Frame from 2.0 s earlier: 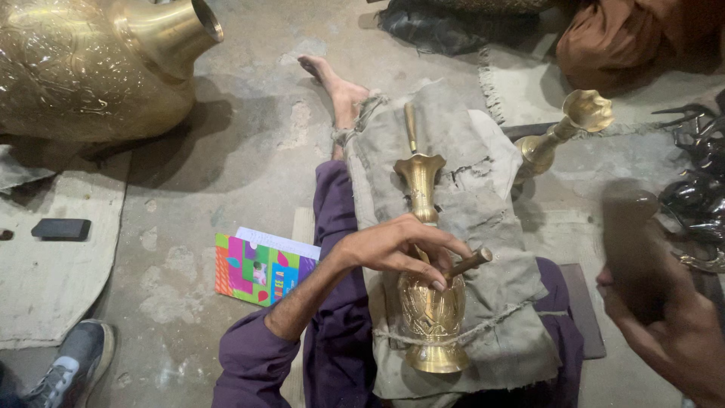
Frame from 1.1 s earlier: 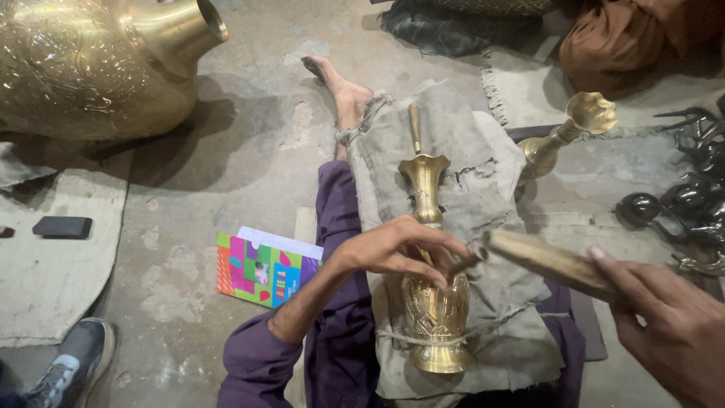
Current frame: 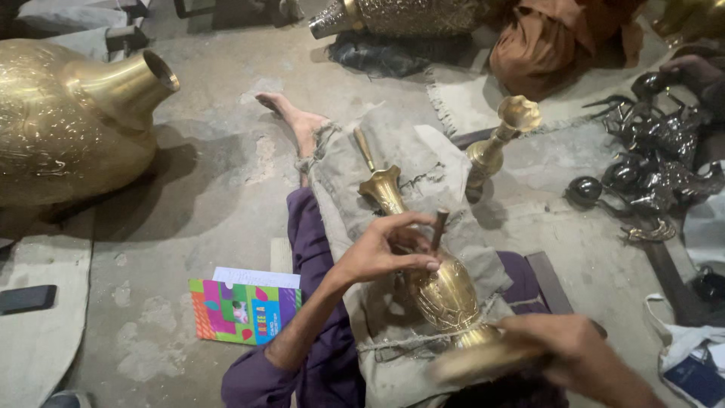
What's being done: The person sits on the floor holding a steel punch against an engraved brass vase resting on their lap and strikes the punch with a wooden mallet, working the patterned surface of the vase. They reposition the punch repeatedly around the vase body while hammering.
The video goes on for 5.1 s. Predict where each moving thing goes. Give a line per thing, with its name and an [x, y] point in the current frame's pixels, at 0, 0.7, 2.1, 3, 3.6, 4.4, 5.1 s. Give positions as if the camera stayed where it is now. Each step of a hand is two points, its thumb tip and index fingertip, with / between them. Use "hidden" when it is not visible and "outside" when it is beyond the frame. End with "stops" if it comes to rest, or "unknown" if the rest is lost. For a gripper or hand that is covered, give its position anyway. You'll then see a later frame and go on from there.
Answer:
steel punch: [437, 232] [461, 249] [460, 255] stops
wooden mallet stick: [504, 356] [520, 264] [611, 222] [550, 246] [566, 243] [552, 252] [604, 227]
left hand: [430, 266]/[438, 225] [446, 275]/[465, 241] [444, 277]/[461, 243] [442, 275]/[462, 240] [441, 276]/[461, 244] [440, 277]/[461, 246] [439, 279]/[460, 250]
right hand: [533, 352]/[510, 322] [542, 305]/[544, 246] [617, 281]/[608, 213] [613, 286]/[586, 228] [624, 288]/[594, 228] [620, 288]/[595, 226] [625, 284]/[610, 230]

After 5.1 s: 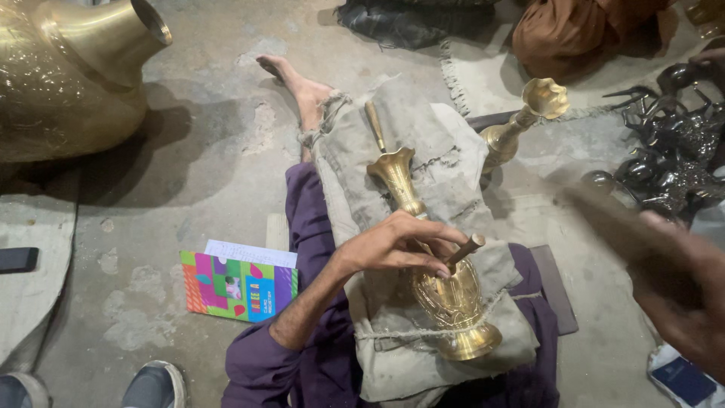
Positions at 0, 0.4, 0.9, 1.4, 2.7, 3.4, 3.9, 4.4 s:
steel punch: [464, 252] [465, 250] [464, 250] [462, 249] [444, 215] stops
wooden mallet stick: [617, 227] [561, 245] [560, 243] [556, 242] [531, 248] [546, 172] [538, 189] [540, 192]
left hand: [443, 270]/[467, 241] [444, 272]/[468, 239] [445, 270]/[469, 235] [442, 269]/[465, 233] [434, 246]/[443, 208] stops
right hand: [631, 286]/[623, 230] [639, 287]/[619, 228] [639, 284]/[613, 227] [649, 280]/[619, 227] [583, 280]/[567, 234] [580, 223]/[572, 161] [602, 218]/[566, 174] [607, 219]/[552, 169]

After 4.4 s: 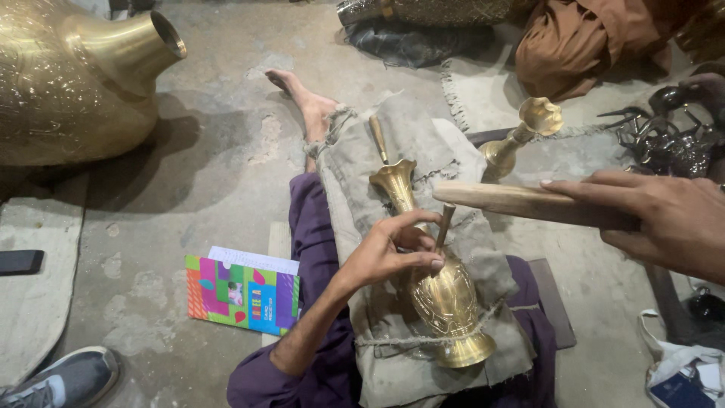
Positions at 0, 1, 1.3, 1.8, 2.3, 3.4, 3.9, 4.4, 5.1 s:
wooden mallet stick: [537, 205] [569, 182] [546, 180] [546, 158] [554, 156] [534, 196] [533, 204] [539, 175] [550, 191]
right hand: [602, 233]/[548, 183] [601, 233]/[547, 179] [595, 223]/[566, 163] [589, 227]/[548, 175] [591, 226]/[551, 170] [596, 218]/[547, 174] [601, 221]/[551, 178] [596, 210]/[563, 158] [604, 219]/[558, 171]

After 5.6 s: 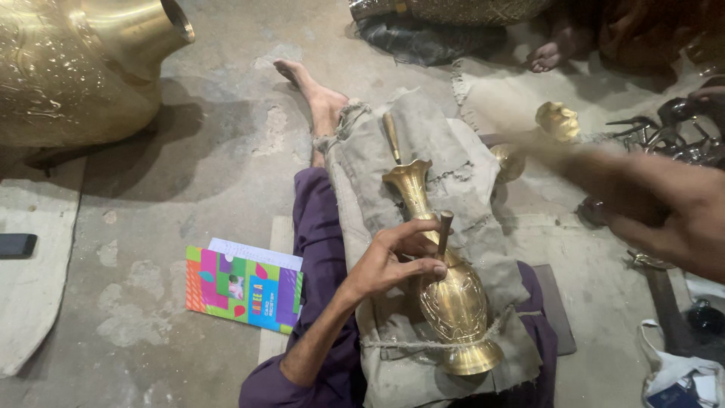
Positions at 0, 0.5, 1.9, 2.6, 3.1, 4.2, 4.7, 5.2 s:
wooden mallet stick: [566, 159] [577, 147] [539, 205] [571, 150] [531, 205] [524, 206] [523, 205] [533, 172]
right hand: [613, 223]/[567, 172] [614, 219]/[579, 161] [614, 230]/[566, 184] [619, 214]/[594, 144] [590, 224]/[544, 180] [591, 221]/[544, 186] [590, 223]/[543, 173] [588, 222]/[534, 180]

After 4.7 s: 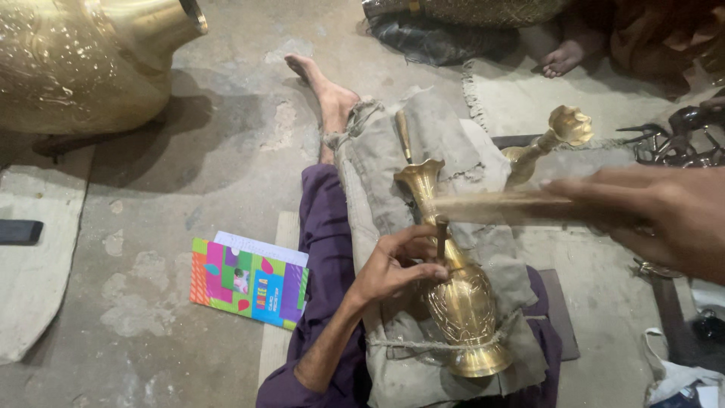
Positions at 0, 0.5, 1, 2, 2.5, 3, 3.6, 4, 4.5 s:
steel punch: [441, 240] [439, 240] [431, 240] [368, 321] [339, 359] [347, 348] [324, 321] [352, 354] hidden
wooden mallet stick: [532, 209] [545, 176] [532, 222] [483, 290] [528, 267] [518, 263] [511, 281] [504, 295] [390, 348]
small engraved brass vase: [458, 289] [458, 289] [458, 289] [458, 289] [458, 289] [458, 289] [458, 289] [458, 289] [417, 272]
left hand: [438, 271]/[441, 233] [438, 270]/[444, 231] [430, 270]/[432, 232] [432, 359]/[428, 342] [371, 336]/[351, 328] [370, 323]/[360, 334] [343, 309]/[337, 312] [367, 350]/[360, 330] [360, 352]/[355, 340]
right hand: [600, 230]/[554, 178] [599, 228]/[545, 184] [595, 246]/[552, 206] [494, 326]/[497, 291] [511, 311]/[517, 263] [488, 268]/[483, 237] [482, 281]/[486, 258] [488, 337]/[487, 299] [432, 372]/[413, 323]

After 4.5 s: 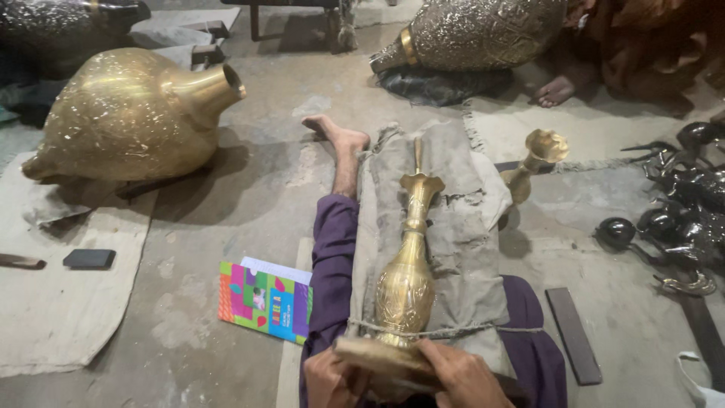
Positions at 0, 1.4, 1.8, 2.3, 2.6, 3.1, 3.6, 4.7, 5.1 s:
steel punch: hidden [366, 241] [414, 251] [436, 272] [439, 277] stops
wooden mallet stick: [402, 365] [426, 386] [593, 320] [559, 272] [528, 279] [514, 280] [541, 276] [560, 282] [533, 287]
small engraved brass vase: [407, 275] [417, 277] [421, 284] stops
left hand: [370, 365]/[365, 352] [369, 264]/[373, 225] [409, 276]/[420, 232] [424, 292]/[440, 262] [423, 293]/[442, 265] [425, 297]/[444, 266] [426, 296]/[444, 266] [425, 291]/[450, 263] [427, 293]/[451, 263]
right hand: [444, 391]/[423, 339] [424, 386]/[413, 367] [507, 345]/[524, 328] [548, 317]/[559, 279] [538, 320]/[549, 270] [569, 323]/[540, 269] [583, 318]/[572, 254] [577, 318]/[575, 249] [595, 325]/[569, 270]

